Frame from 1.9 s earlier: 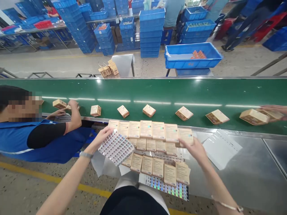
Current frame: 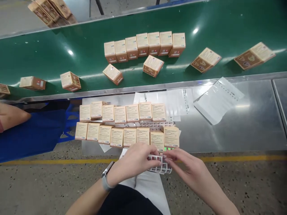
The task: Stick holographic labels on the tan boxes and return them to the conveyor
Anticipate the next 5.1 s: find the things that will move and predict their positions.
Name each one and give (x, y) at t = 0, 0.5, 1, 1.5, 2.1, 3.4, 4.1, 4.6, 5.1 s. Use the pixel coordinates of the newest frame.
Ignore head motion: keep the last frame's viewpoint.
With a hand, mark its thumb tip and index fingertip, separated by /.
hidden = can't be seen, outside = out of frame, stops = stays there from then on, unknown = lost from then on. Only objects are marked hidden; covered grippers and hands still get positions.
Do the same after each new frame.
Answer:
holographic label sheet: (159, 165) (158, 169) (147, 156) (146, 156) (172, 163) (158, 162) (153, 172) (156, 171) (151, 174)
left hand: (160, 162)/(157, 163) (164, 159)/(160, 161) (170, 160)/(167, 158) (169, 159)/(169, 157) (174, 163)/(171, 163) (153, 160)/(153, 156) (156, 157)/(155, 162) (155, 157)/(153, 163) (154, 160)/(150, 164)
right hand: (168, 158)/(163, 158) (178, 151)/(176, 152) (179, 136)/(179, 138) (178, 135)/(178, 137) (182, 147)/(182, 143) (174, 161)/(170, 161) (160, 160)/(160, 165) (157, 161)/(158, 166) (159, 165)/(161, 175)

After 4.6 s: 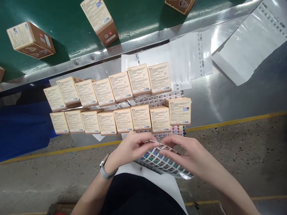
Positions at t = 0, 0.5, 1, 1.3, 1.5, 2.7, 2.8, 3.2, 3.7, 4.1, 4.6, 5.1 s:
holographic label sheet: (161, 161) (156, 164) (156, 162) (154, 165) (159, 154) (160, 154) (159, 155) (164, 162) (157, 163) (153, 167) (158, 155) (158, 158)
left hand: (159, 144)/(157, 150) (157, 147)/(153, 152) (154, 143)/(146, 145) (157, 145)/(145, 150) (154, 138)/(154, 142) (156, 133)/(144, 142) (157, 134)/(146, 143) (161, 136)/(153, 144) (157, 137)/(150, 144) (161, 150)/(153, 156) (160, 146)/(151, 153) (160, 146)/(151, 153)
right hand: (161, 148)/(164, 153) (164, 152)/(168, 162) (167, 148)/(174, 161) (168, 148)/(174, 160) (170, 148)/(171, 157) (167, 138)/(166, 140) (167, 135)/(165, 133) (165, 133)/(163, 131) (166, 135)/(164, 138) (169, 119)/(171, 121) (167, 119)/(169, 121) (165, 117)/(174, 120)

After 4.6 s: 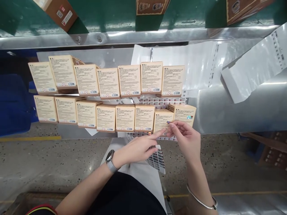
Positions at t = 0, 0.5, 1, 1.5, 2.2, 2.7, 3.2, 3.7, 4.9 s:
holographic label sheet: (155, 158) (155, 161) (158, 162) (155, 160) (140, 153) (139, 154) (140, 155) (141, 159) (122, 150)
left hand: (158, 149)/(148, 155) (158, 149)/(148, 155) (158, 147)/(149, 155) (150, 145)/(142, 155) (138, 141)/(136, 152) (138, 141)/(138, 151) (138, 141)/(138, 151) (135, 139)/(139, 146) (122, 145)/(121, 151)
right hand: (170, 124)/(170, 126) (168, 121)/(175, 125) (164, 145)/(160, 143) (158, 145)/(155, 145) (150, 118)/(152, 120) (149, 118)/(152, 120) (150, 115)/(162, 119) (146, 144)/(147, 135) (130, 119)/(136, 121)

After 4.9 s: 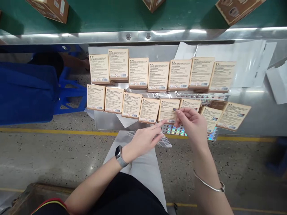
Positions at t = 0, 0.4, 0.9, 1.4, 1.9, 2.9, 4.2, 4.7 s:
holographic label sheet: (162, 141) (162, 141) (168, 142) (149, 137) (148, 141) (149, 141) (131, 133) (130, 133)
left hand: (163, 135)/(160, 142) (163, 135)/(159, 142) (161, 130)/(153, 138) (145, 122)/(138, 132) (144, 135)/(141, 141) (144, 132)/(143, 140) (129, 126)/(125, 133) (129, 126)/(124, 133)
right hand: (175, 110)/(178, 113) (173, 109)/(176, 113) (173, 119)/(172, 116) (160, 130)/(157, 132) (156, 110)/(157, 112) (160, 112)/(164, 111) (137, 104)/(140, 108) (136, 104)/(140, 108)

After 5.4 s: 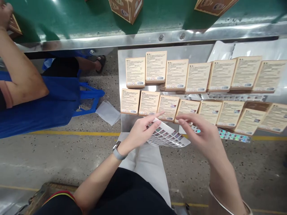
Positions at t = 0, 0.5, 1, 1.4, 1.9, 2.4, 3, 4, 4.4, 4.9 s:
holographic label sheet: (166, 136) (151, 133) (150, 136) (149, 136) (150, 137) (155, 138) (142, 137) (129, 133) (129, 133) (125, 124)
left hand: (161, 122)/(167, 118) (145, 119)/(151, 115) (148, 127)/(143, 136) (148, 126)/(145, 135) (148, 127)/(146, 136) (148, 124)/(153, 116) (132, 119)/(139, 116) (129, 125)/(125, 133) (128, 124)/(129, 132) (115, 110)/(120, 112)
right hand: (180, 121)/(177, 120) (166, 128)/(164, 130) (156, 102)/(159, 105) (155, 102)/(158, 106) (155, 101)/(160, 103) (173, 117)/(169, 116) (156, 132)/(155, 134) (135, 100)/(139, 103) (143, 98)/(150, 95) (142, 121)/(142, 118)

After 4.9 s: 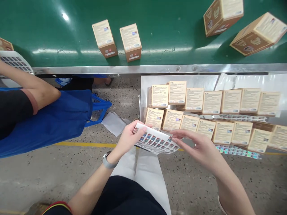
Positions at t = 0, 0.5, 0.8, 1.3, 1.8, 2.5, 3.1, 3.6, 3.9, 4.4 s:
holographic label sheet: (156, 141) (154, 139) (162, 131) (158, 131) (156, 131) (179, 138) outside (242, 152) (208, 142) (167, 131)
small holographic label: hidden hidden hidden hidden hidden hidden hidden hidden (224, 124) (185, 89)
left hand: (148, 128)/(148, 129) (152, 123)/(149, 125) (160, 127)/(162, 128) (161, 124)/(160, 127) (160, 123)/(161, 127) (171, 114)/(161, 99) outside/(271, 151) (252, 134)/(235, 138) (217, 123)/(206, 128) (178, 120)/(175, 125)
right hand: (173, 139)/(169, 135) (175, 127)/(171, 129) (170, 97)/(170, 100) (165, 92)/(167, 96) (164, 92)/(166, 96) (216, 136)/(203, 121) outside (270, 137)/(256, 134) (236, 125)/(230, 126) (188, 88)/(185, 92)

